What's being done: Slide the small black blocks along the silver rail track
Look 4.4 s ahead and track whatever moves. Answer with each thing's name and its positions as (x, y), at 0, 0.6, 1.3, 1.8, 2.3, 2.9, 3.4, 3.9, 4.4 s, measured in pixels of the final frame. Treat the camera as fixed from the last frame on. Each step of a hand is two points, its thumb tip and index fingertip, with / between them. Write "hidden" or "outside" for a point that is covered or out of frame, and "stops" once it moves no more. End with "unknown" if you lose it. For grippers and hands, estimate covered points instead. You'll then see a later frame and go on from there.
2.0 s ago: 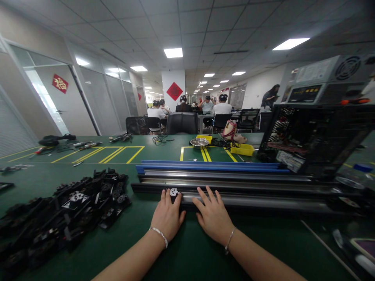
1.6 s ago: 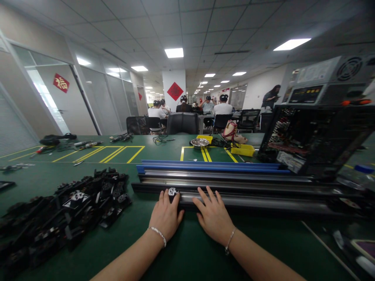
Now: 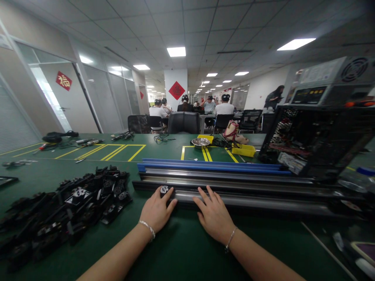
small black block with white top: (165, 191) (149, 187) hidden hidden hidden hidden hidden hidden hidden
left hand: (174, 199)/(172, 187) (156, 188)/(155, 181) (107, 182)/(97, 183) (180, 208)/(183, 191) (180, 212)/(184, 194) (178, 211)/(184, 194) (176, 211)/(184, 194) unknown
right hand: (199, 212)/(193, 198) (199, 212)/(193, 198) (199, 212)/(193, 199) (200, 212)/(194, 199) (303, 182)/(325, 179) (311, 195)/(345, 200) (316, 193)/(342, 198) (314, 194)/(338, 198) (311, 194)/(327, 197)

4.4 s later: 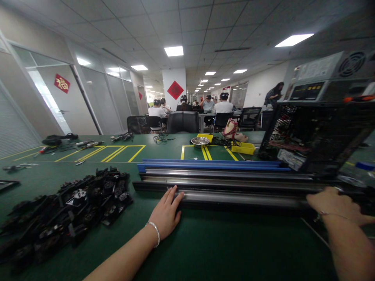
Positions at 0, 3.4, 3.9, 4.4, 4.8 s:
small black block: hidden (288, 198) (282, 198) (277, 197) (273, 198)
right hand: (311, 190)/(326, 192) (298, 201)/(301, 206) unknown

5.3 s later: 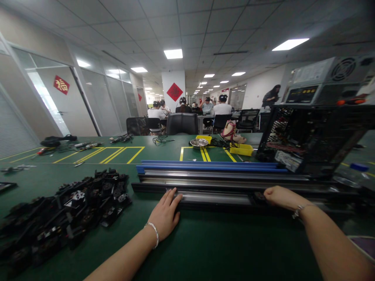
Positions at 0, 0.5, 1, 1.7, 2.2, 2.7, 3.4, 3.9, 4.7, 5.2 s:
small black block: (258, 197) (253, 197) (250, 197) (245, 196) (238, 196) (234, 196) (225, 196) (224, 197) (215, 196) (212, 196)
right hand: (269, 199)/(270, 205) (264, 199)/(265, 206) (261, 200)/(262, 206) (256, 198)/(256, 205) (248, 197)/(248, 204) (242, 194)/(241, 203) (233, 195)/(233, 203) (231, 194)/(226, 195) (222, 196)/(216, 194) (216, 200)/(211, 194)

